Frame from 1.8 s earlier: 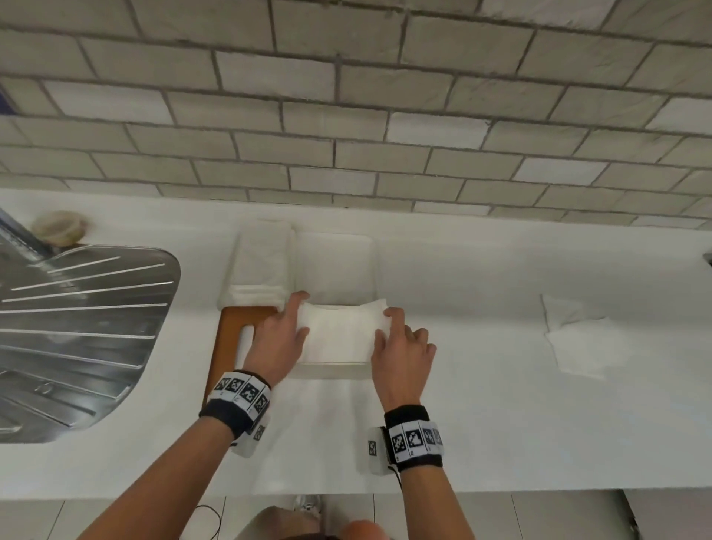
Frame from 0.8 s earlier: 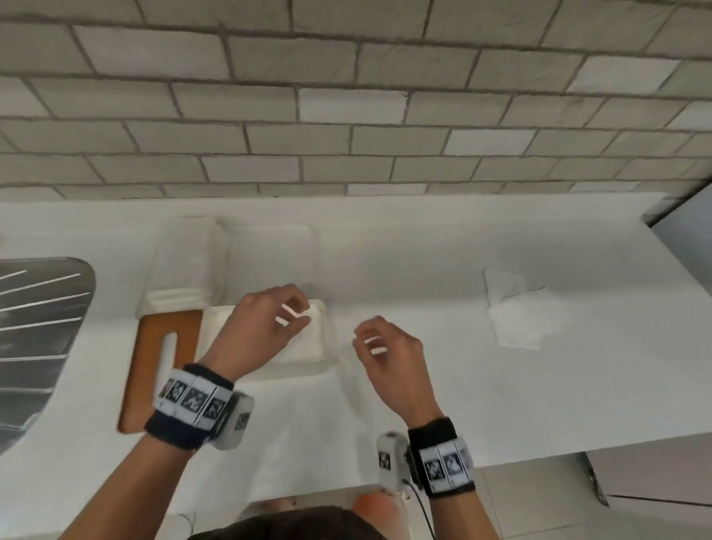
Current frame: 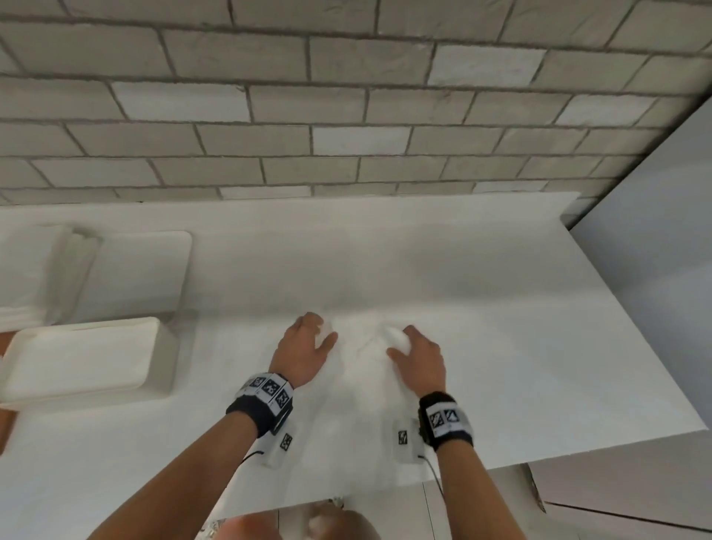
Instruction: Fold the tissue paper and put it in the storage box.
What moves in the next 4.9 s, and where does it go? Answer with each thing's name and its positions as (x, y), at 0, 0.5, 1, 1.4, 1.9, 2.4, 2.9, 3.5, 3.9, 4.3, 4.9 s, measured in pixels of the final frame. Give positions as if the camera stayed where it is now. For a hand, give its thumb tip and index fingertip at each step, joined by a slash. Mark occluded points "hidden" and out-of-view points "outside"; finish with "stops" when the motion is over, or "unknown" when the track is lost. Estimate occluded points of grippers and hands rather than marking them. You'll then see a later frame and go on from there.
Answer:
white tissue sheet: (332, 334) (348, 320) (300, 289) (308, 267) (304, 296) (229, 328) (237, 312) (83, 371) outside outside outside
white tissue sheet: (378, 347) (395, 334) (382, 313) (325, 321) hidden hidden hidden hidden hidden hidden hidden
white tissue sheet: hidden hidden hidden hidden hidden (352, 315) (317, 314) hidden hidden hidden hidden
left hand: (334, 335)/(322, 325) (338, 309)/(324, 298) (287, 260)/(272, 279) (290, 265)/(314, 271) (300, 280)/(300, 266) (214, 306)/(203, 300) (213, 286)/(211, 291) (98, 306)/(127, 307) outside/(16, 312) outside (14, 358)/(13, 338)
right hand: (390, 349)/(399, 336) (405, 335)/(412, 326) (365, 316)/(378, 314) (320, 278)/(323, 278) (313, 255)/(317, 252) (356, 323)/(364, 306) (337, 319)/(350, 319) (107, 321)/(121, 310) outside (24, 388)/(60, 345) (98, 352)/(99, 338)

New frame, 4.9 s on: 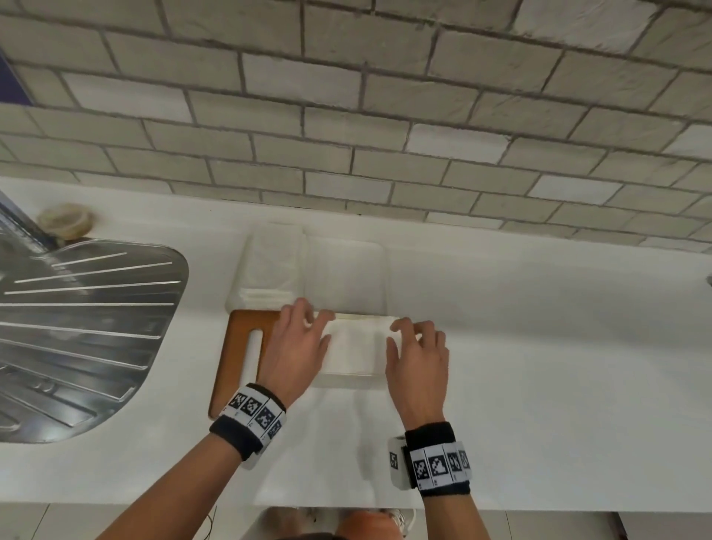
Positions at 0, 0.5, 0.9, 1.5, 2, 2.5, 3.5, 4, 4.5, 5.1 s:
white tissue sheet: (356, 344) (346, 350) (334, 340) (329, 340) (329, 340) (329, 340) hidden hidden hidden hidden
stack of white tissues: (270, 263) (270, 263) (270, 263) (273, 260) (297, 240) (347, 317) (337, 344) stops
stack of white tissues: hidden hidden hidden hidden hidden (274, 261) (274, 261) (279, 263) (277, 266) (344, 296)
left hand: (327, 337)/(329, 320) (313, 350)/(347, 332) (317, 317)/(316, 308) (272, 279)/(277, 278) (290, 204)/(293, 208) (293, 281)/(301, 296) (310, 343)/(326, 330) (281, 298)/(282, 286) (270, 232)/(266, 236) (297, 248)/(295, 268)
right hand: (390, 343)/(394, 332) (381, 365)/(353, 331) (380, 368)/(355, 332) (346, 303)/(347, 296) (298, 249)/(334, 191) (380, 319)/(398, 288) (362, 367)/(350, 329) (361, 315)/(357, 309) (324, 287)/(342, 259) (377, 294)/(390, 269)

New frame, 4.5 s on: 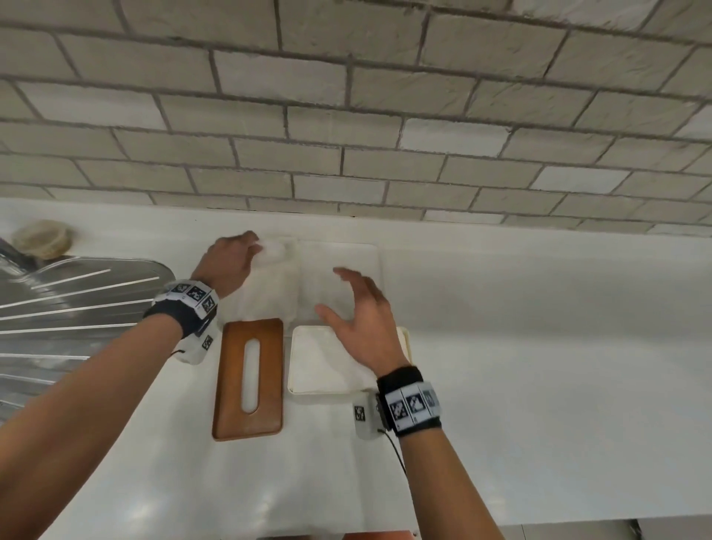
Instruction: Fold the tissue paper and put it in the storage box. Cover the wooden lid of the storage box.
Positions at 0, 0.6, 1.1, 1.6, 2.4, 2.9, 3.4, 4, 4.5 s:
stack of white tissues: (267, 281) (340, 316) (353, 354) (348, 363) (344, 357) (351, 362) (348, 361) stops
slotted wooden lid: (250, 377) (250, 377) (250, 377) (250, 377) (246, 382) (219, 400) (319, 409) (346, 377) (343, 361)
left hand: (257, 244)/(254, 248) (285, 267)/(285, 286) (315, 340)/(290, 318) (328, 370)/(342, 359) (233, 358)/(214, 355) (198, 384)/(189, 389) (337, 387)/(326, 374) (329, 405)/(331, 321) (332, 408)/(333, 325)
right hand: (318, 304)/(336, 271) (375, 310)/(388, 281) (391, 330)/(411, 304) (352, 374)/(352, 348) (316, 370)/(306, 344) (291, 388)/(298, 371) (394, 322)/(403, 302) (369, 378)/(400, 320) (367, 415)/(361, 322)

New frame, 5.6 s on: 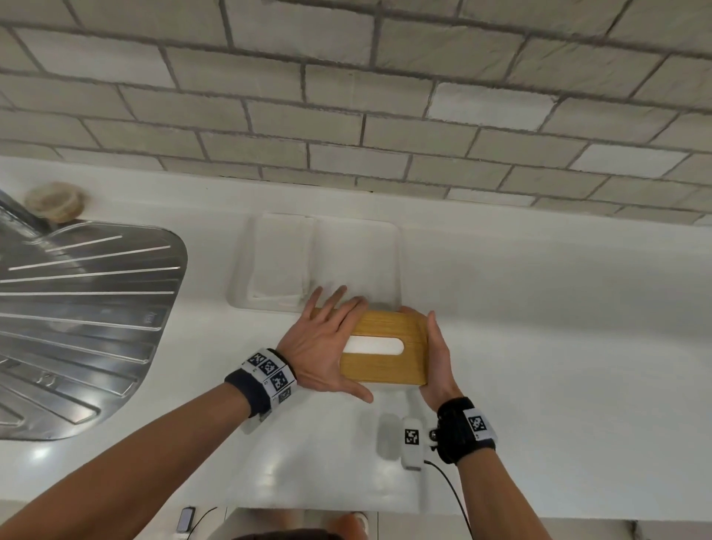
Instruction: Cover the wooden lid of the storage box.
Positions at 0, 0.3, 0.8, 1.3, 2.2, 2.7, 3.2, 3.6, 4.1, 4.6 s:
stack of white tissues: (373, 345) (373, 345) (373, 345) (373, 345) (356, 349) (343, 348) (368, 339) (363, 344) (356, 345) (357, 337)
slotted wooden lid: (373, 346) (364, 345) (354, 347) (366, 347) (357, 350) (351, 349) (358, 351) (349, 356) stops
cream storage box: (378, 385) hidden hidden hidden hidden hidden (354, 389) (336, 393) (340, 389) (340, 389)
left hand: (372, 399)/(365, 304) (374, 395)/(361, 311) (359, 388)/(343, 303) (348, 382)/(338, 304) (352, 388)/(338, 305) (354, 386)/(338, 305) (353, 384)/(343, 307) (362, 341)/(357, 343) (328, 347)/(320, 338) (316, 327)/(321, 334)
right hand: (428, 312)/(401, 313) (368, 336)/(391, 307) (376, 341)/(388, 325) (357, 348)/(360, 353) (365, 370)/(374, 366) (344, 347)/(352, 348) (404, 323)/(399, 317) (370, 333)/(374, 329) (379, 345)/(386, 333) (385, 334)/(386, 332)

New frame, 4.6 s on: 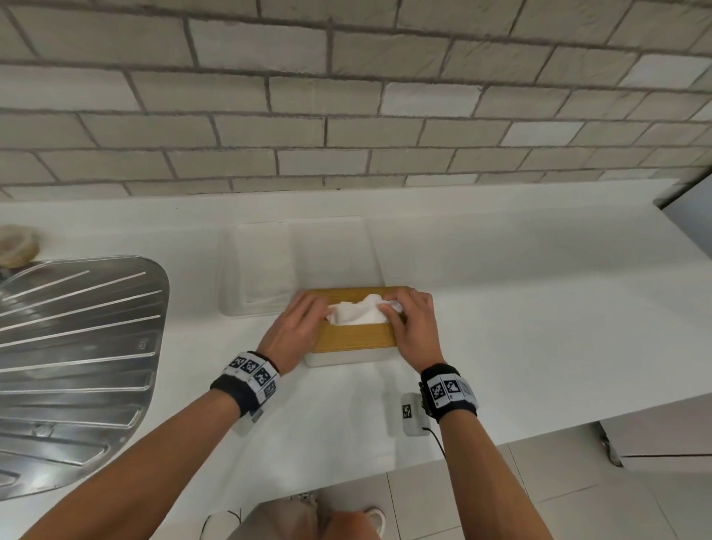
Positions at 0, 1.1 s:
left hand: (321, 310)/(326, 316) (347, 311)/(346, 305)

